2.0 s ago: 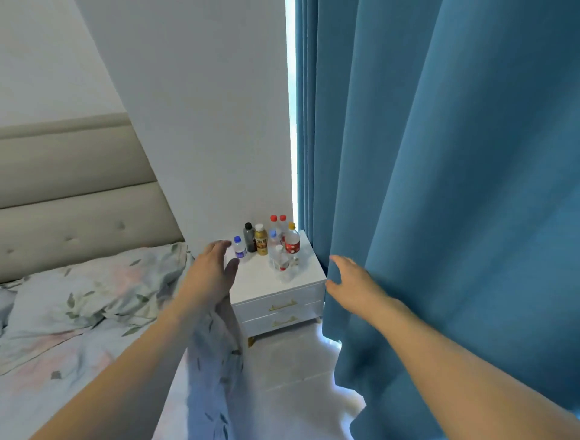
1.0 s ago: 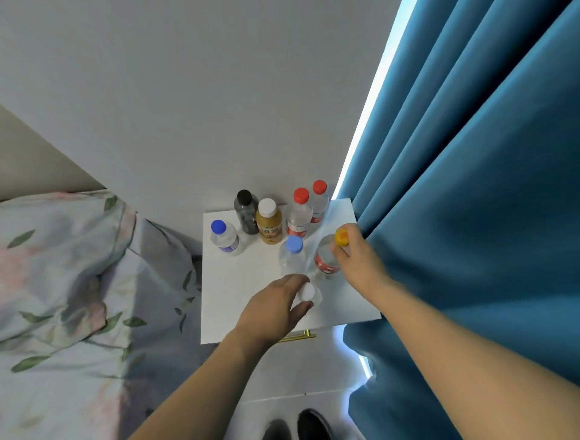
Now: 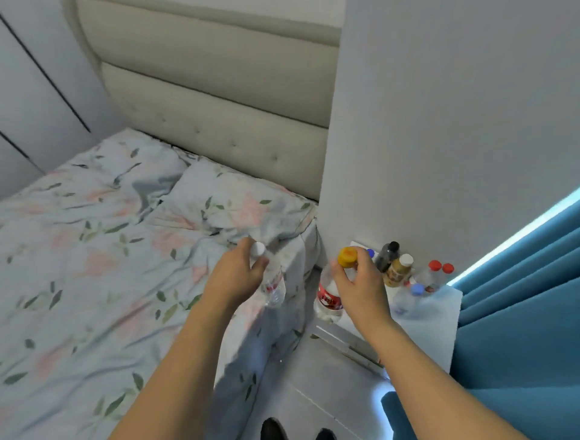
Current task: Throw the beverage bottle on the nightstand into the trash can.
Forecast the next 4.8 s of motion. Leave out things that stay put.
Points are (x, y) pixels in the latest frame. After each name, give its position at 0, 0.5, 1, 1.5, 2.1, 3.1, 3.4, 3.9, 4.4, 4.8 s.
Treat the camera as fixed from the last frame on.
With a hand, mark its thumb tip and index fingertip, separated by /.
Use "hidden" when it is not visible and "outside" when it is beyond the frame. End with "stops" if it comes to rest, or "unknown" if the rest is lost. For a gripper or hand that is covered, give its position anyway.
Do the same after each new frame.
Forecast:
clear bottle with white cap: (270, 277) (49, 378) outside hidden hidden hidden hidden hidden hidden hidden
yellow-capped bottle with red label: (333, 289) (127, 342) outside hidden hidden hidden hidden hidden hidden hidden
left hand: (265, 254)/(257, 250) (5, 375)/outside unknown
right hand: (332, 259)/(340, 256) (86, 323)/(97, 315) outside unknown

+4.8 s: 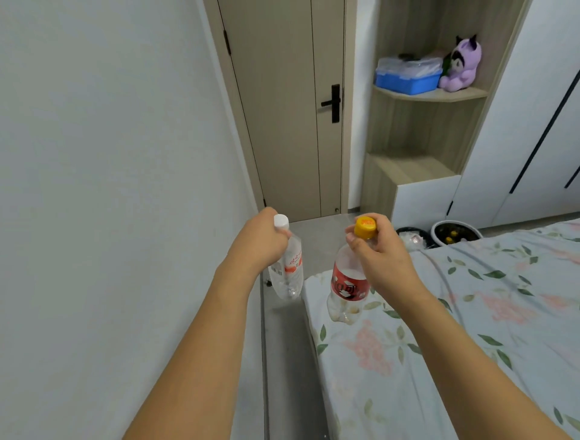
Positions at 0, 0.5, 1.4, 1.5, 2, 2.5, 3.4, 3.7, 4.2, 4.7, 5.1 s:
clear bottle with white cap: (286, 260) (282, 180) (294, 121) (295, 121) (316, 110) (375, 118) (456, 166) (458, 202) (453, 222) (447, 232) (445, 238)
yellow-capped bottle with red label: (351, 276) (319, 178) (317, 113) (317, 112) (329, 103) (387, 113) (469, 158) (467, 200) (460, 224) (454, 237) (451, 240)
left hand: (283, 227)/(280, 224) (283, 159)/(282, 160) (296, 109)/(295, 109) (298, 108)/(298, 109) (320, 101)/(322, 101) (383, 109)/(386, 109) (458, 162)/(459, 163) (462, 200)/(461, 200) (455, 220)/(455, 220) (447, 230)/(449, 229) (441, 236)/(446, 235)
right hand: (348, 230)/(351, 222) (321, 152)/(323, 147) (322, 99)/(324, 95) (323, 98)/(325, 95) (339, 95)/(343, 92) (406, 110)/(411, 108) (481, 163)/(484, 162) (471, 204)/(476, 205) (461, 227)/(465, 228) (456, 241)/(461, 240) (453, 245)/(459, 245)

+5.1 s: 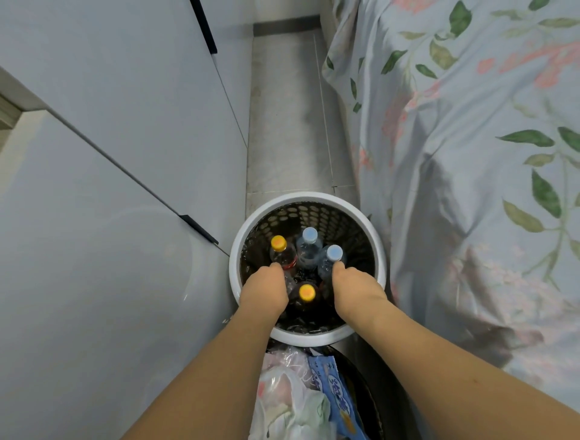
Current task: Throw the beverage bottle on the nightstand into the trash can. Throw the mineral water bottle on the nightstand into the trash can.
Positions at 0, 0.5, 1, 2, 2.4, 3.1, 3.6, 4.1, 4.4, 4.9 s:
yellow-capped bottle with red label: (330, 292) (346, 303) hidden hidden hidden hidden hidden hidden hidden hidden
left hand: (279, 292)/(277, 272) (305, 250)/(300, 238) unknown
right hand: (346, 293)/(339, 269) (385, 269)/(378, 243) unknown

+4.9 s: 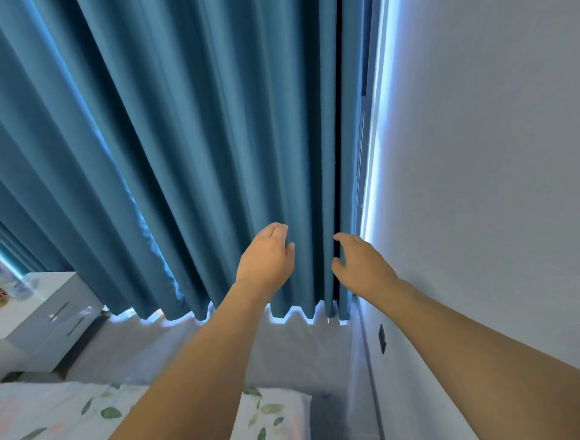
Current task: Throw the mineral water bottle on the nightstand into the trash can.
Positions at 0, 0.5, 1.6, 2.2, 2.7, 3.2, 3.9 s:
left hand: (289, 240)/(283, 224) (264, 194)/(260, 187) (131, 200)/(119, 199) (39, 213)/(25, 213) outside outside outside
right hand: (338, 255)/(337, 232) (297, 201)/(296, 188) (156, 189)/(147, 186) (68, 200)/(59, 198) (14, 202)/(6, 200) outside outside

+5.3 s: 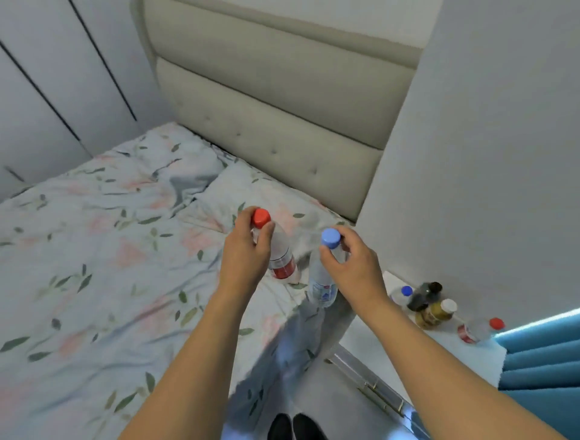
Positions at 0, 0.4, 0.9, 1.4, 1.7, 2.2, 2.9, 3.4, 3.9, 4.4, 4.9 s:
red-capped water bottle with red label: (276, 250) (114, 352) outside hidden hidden hidden hidden hidden hidden hidden hidden
water bottle with light blue cap and blue label: (325, 270) (172, 326) outside hidden hidden hidden hidden hidden hidden hidden hidden
left hand: (269, 222)/(263, 211) (69, 338)/(59, 331) unknown
right hand: (321, 247)/(327, 230) (136, 322)/(134, 303) outside unknown

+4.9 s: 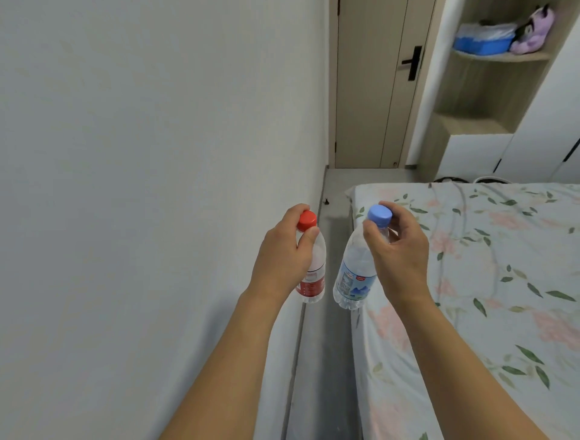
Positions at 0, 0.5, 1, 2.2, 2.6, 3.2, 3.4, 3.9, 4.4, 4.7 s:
red-capped water bottle with red label: (311, 259) (329, 184) (345, 149) (364, 103) (365, 89) (370, 78) (371, 75) (376, 65) (380, 61) (383, 60)
water bottle with light blue cap and blue label: (359, 260) (369, 187) (384, 144) (386, 99) (389, 88) (388, 73) (388, 70) (390, 60) (391, 56) (394, 56)
left hand: (315, 226)/(309, 204) (333, 158)/(329, 146) (350, 127)/(347, 118) (368, 89)/(368, 84) (367, 76)/(368, 71) (373, 67)/(373, 63) (374, 64)/(375, 61) (379, 55)/(381, 51) (384, 53)/(385, 50) (387, 51)/(388, 49)
right hand: (367, 222)/(377, 203) (374, 158)/(381, 145) (388, 122)/(396, 110) (392, 85)/(397, 78) (394, 75)/(399, 69) (394, 62)/(398, 57) (393, 59)/(398, 55) (395, 50)/(400, 46) (397, 47)/(401, 43) (400, 49)/(404, 44)

